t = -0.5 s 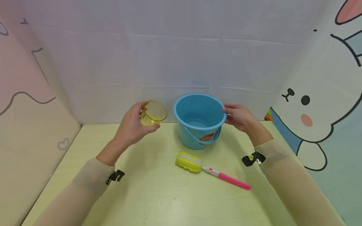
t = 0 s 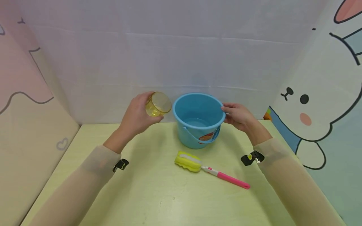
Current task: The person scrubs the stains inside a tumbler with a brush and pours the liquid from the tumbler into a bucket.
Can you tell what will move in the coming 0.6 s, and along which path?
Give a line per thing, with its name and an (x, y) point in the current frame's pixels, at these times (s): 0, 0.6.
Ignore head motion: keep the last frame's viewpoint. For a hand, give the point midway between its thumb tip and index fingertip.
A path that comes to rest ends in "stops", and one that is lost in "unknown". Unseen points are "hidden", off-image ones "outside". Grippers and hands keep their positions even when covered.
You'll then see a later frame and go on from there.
translucent yellow tumbler: (158, 105) (165, 100)
left hand: (158, 105) (165, 101)

